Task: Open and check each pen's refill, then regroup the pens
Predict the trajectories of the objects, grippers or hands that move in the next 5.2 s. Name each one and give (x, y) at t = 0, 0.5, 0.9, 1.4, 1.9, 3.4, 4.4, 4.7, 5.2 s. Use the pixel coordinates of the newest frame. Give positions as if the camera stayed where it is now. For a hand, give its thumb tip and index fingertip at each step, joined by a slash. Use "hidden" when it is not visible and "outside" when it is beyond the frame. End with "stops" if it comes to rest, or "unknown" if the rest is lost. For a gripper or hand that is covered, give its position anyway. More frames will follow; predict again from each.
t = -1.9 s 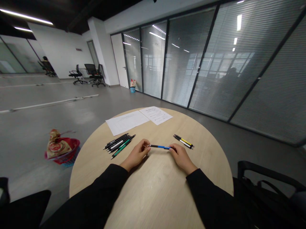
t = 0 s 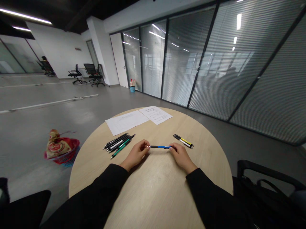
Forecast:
thin pen refill: hidden hidden hidden hidden hidden (150, 145) (152, 144) (158, 146) (160, 146)

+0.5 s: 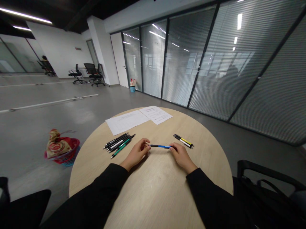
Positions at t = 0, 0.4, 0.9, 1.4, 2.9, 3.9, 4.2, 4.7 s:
thin pen refill: hidden hidden hidden hidden (150, 144) (152, 144) (158, 146) (160, 146)

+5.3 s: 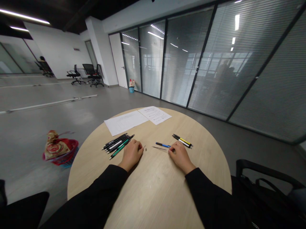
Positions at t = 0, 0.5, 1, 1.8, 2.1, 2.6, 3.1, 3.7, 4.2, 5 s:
thin pen refill: (160, 148) (160, 148) (160, 149) (160, 149) (160, 149) (160, 149) (160, 149) (159, 152) (158, 155) (149, 140)
left hand: (142, 148)/(141, 149) (142, 148)/(141, 149) (142, 147)/(141, 149) (139, 147)/(142, 149) (140, 148)/(143, 148) (147, 151)/(150, 146) (152, 155)/(155, 146) (151, 153)/(155, 149) (153, 152)/(152, 155) (142, 145)/(145, 144)
right hand: (171, 151)/(170, 152) (171, 151)/(170, 153) (170, 151)/(170, 153) (175, 147)/(172, 148) (176, 147)/(172, 147) (175, 148)/(171, 146) (173, 149)/(172, 150) (173, 149)/(172, 150) (173, 150)/(172, 150) (174, 146)/(172, 146)

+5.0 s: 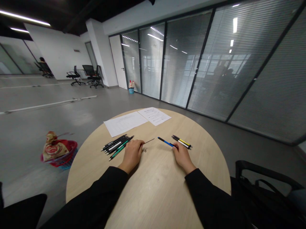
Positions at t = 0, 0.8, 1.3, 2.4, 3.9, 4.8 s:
blue pen with black grip: (166, 142) (166, 143) (164, 146) (160, 148) (163, 144) (164, 144)
left hand: (142, 146)/(144, 145) (142, 146)/(144, 146) (142, 146)/(145, 146) (147, 147)/(148, 149) (144, 149)/(149, 149) (144, 149)/(144, 153)
right hand: (174, 147)/(172, 147) (174, 147)/(171, 147) (173, 148)/(170, 147) (169, 150)/(165, 150) stops

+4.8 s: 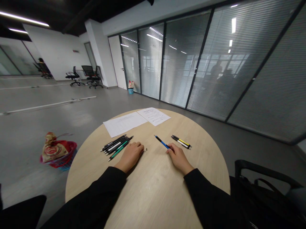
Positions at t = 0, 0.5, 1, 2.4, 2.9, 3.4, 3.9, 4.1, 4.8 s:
blue pen with black grip: (164, 144) (163, 145) (160, 147) (157, 149) (162, 144) (161, 145) (161, 146) (160, 147) (158, 148)
left hand: (143, 150)/(143, 153) (142, 148)/(142, 150) (142, 146)/(143, 146) (147, 149)/(147, 148) (147, 152)/(153, 151) (146, 153)/(148, 155) (146, 149)/(145, 153) stops

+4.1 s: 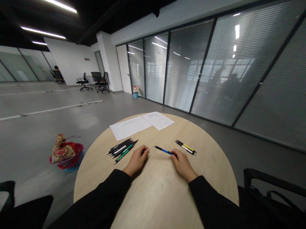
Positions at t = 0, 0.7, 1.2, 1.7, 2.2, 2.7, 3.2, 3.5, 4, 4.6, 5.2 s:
left hand: (150, 150)/(149, 154) (150, 147)/(148, 155) (149, 147)/(146, 157) (150, 148)/(147, 159) (151, 149)/(147, 159) (152, 150)/(148, 158) (153, 155)/(151, 155) (154, 154)/(152, 155) (153, 155)/(152, 153) (151, 149)/(148, 159) (153, 154)/(151, 154)

